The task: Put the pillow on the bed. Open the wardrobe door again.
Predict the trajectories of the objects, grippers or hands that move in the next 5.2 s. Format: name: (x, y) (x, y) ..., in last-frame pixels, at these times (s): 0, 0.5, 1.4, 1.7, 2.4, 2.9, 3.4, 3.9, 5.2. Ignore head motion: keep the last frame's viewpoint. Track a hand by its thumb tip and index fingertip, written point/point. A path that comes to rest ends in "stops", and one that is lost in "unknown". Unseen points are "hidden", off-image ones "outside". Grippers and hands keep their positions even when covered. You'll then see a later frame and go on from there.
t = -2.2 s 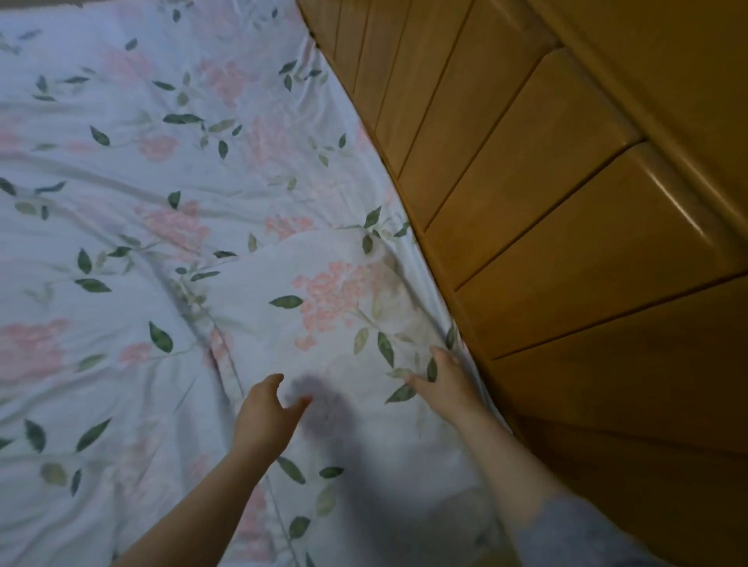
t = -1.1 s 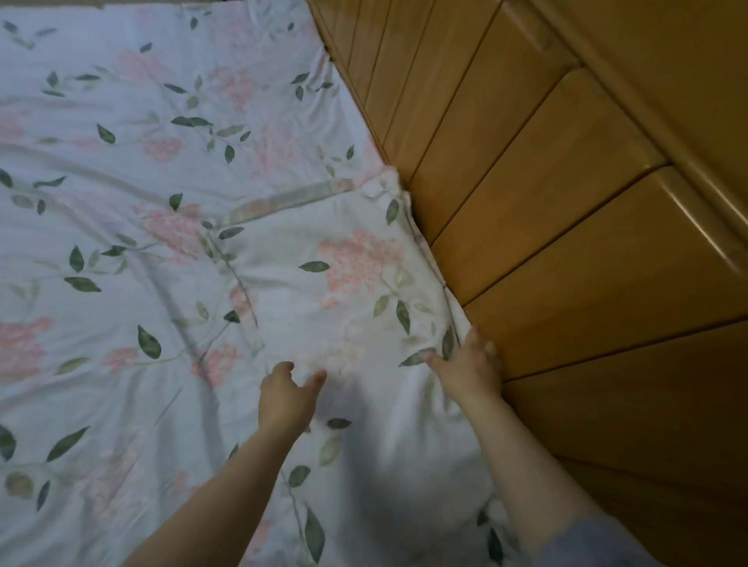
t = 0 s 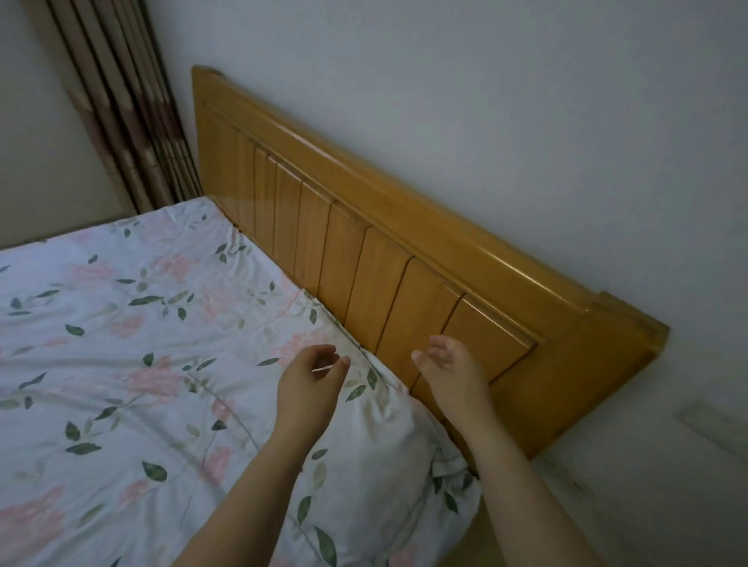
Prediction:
left hand: (344, 352)/(335, 341) (404, 341)/(395, 326) outside outside unknown
right hand: (414, 348)/(430, 331) (491, 350)/(502, 329) outside outside unknown

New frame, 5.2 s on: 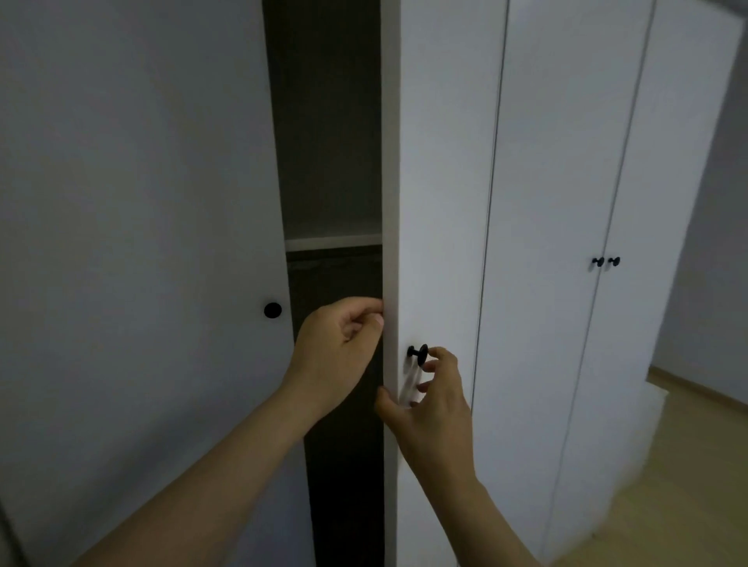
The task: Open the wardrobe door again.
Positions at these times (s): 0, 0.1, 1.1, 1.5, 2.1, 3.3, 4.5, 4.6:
white wardrobe door with black knob: (435, 286) (438, 290) (588, 327) (596, 318) (604, 316) stops
white wardrobe door with black knob: (140, 281) (140, 281) (140, 281) (140, 281) (140, 281) (171, 293) (140, 386) (106, 410)
left hand: (379, 313)/(391, 299) (383, 315)/(398, 300) (465, 389)/(475, 371) (499, 393)/(514, 377) (421, 388)/(430, 372) (284, 313)/(282, 311) (104, 534)/(101, 513) outside/(51, 566)
right hand: (373, 386)/(425, 343) (377, 387)/(430, 344) (664, 415)/(696, 458) (694, 406)/(728, 448) (544, 399)/(545, 391) (339, 349)/(336, 342) (249, 477)/(253, 479) (213, 522)/(224, 519)

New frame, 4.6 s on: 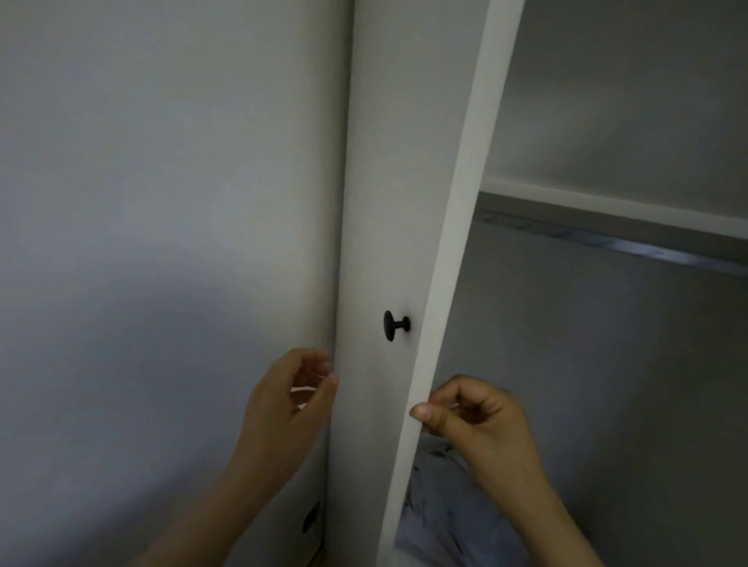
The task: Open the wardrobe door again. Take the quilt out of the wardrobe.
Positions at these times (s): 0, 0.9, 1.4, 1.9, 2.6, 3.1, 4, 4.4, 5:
white wardrobe door with black knob: (392, 281) (233, 279) (240, 277) outside stops
white floral pillow with loose cover: (450, 514) (450, 514) (450, 514) (450, 514) (450, 514) (450, 514) (450, 514) (450, 514) (480, 527)
left hand: (331, 374)/(333, 359) outside (42, 448)/(38, 431) (279, 413)/(282, 399) (472, 455)/(475, 445) (471, 459)/(469, 447) (466, 554)/(463, 525) outside/(465, 534) (474, 559)/(462, 533)
right hand: (415, 413)/(424, 419) (111, 347)/(135, 367) (127, 346)/(142, 358) (361, 384)/(358, 386) (553, 471)/(553, 471) (535, 487)/(541, 475) (499, 564)/(515, 542) outside/(505, 549) (486, 566)/(494, 563)

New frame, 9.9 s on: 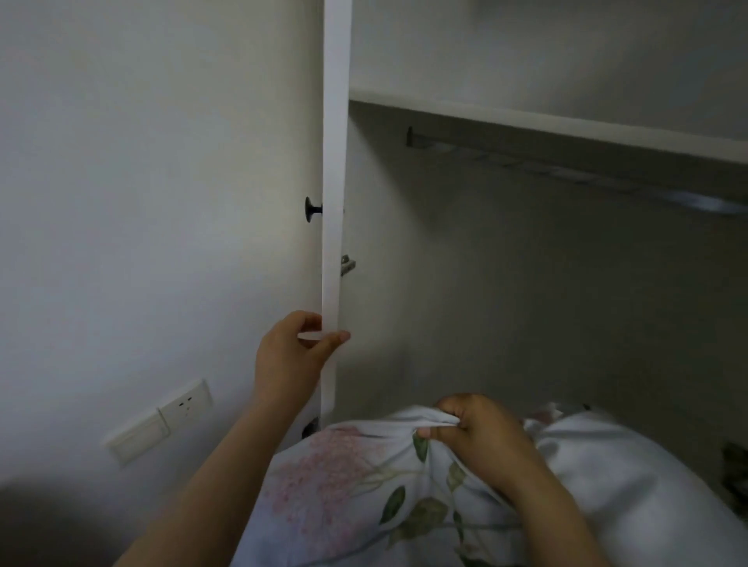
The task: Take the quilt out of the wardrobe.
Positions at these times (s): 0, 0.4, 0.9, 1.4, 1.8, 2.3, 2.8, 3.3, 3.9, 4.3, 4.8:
white wardrobe door with black knob: outside outside outside outside outside outside outside outside outside outside (718, 453)
white wardrobe door with black knob: (334, 228) (394, 215) (410, 191) (416, 179) (412, 184) stops
white floral pillow with loose cover: (415, 491) (478, 480) (484, 443) (494, 431) (494, 432) (466, 450) (482, 545) outside outside outside outside
left hand: (346, 329)/(325, 321) (439, 315)/(417, 302) (480, 296)/(456, 276) (494, 296)/(469, 270) (491, 305)/(478, 287) (474, 393)/(450, 388) (553, 484)/(496, 445) outside outside outside (460, 541)/(431, 507)
right hand: (417, 425)/(454, 429) (485, 419)/(521, 437) (503, 392)/(523, 409) (518, 391)/(542, 414) (520, 389)/(543, 415) (519, 408)/(543, 440) (568, 546)/outside outside outside outside (539, 514)/(562, 557)

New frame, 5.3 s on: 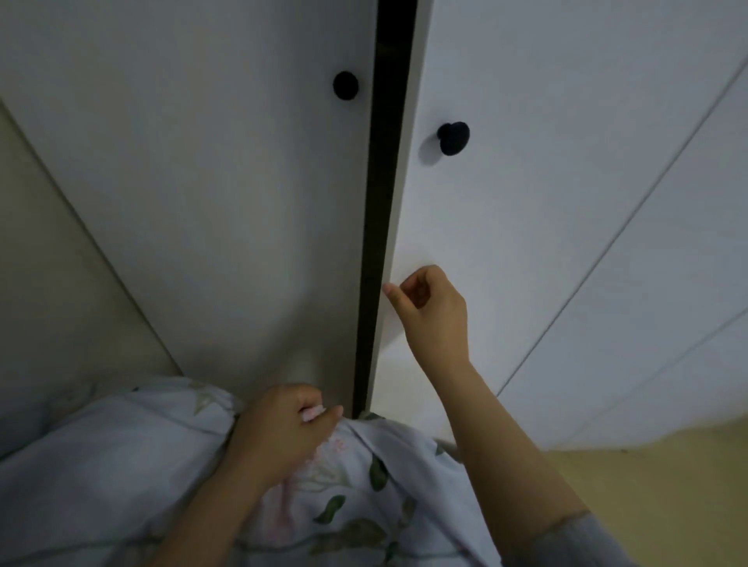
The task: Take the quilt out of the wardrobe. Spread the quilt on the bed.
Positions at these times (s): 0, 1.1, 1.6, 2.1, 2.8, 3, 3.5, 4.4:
white wardrobe door with black knob: (526, 199) (512, 155) (512, 155) (512, 155) hidden hidden hidden hidden
white floral pillow with loose cover: (316, 491) (330, 410) (452, 420) outside outside outside outside outside
left hand: (338, 402)/(297, 423) (335, 340)/(297, 358) (450, 340)/(415, 352) outside/(731, 361) outside outside outside outside
right hand: (386, 281)/(407, 292) (379, 279)/(393, 258) (498, 379)/(498, 368) outside outside outside outside outside

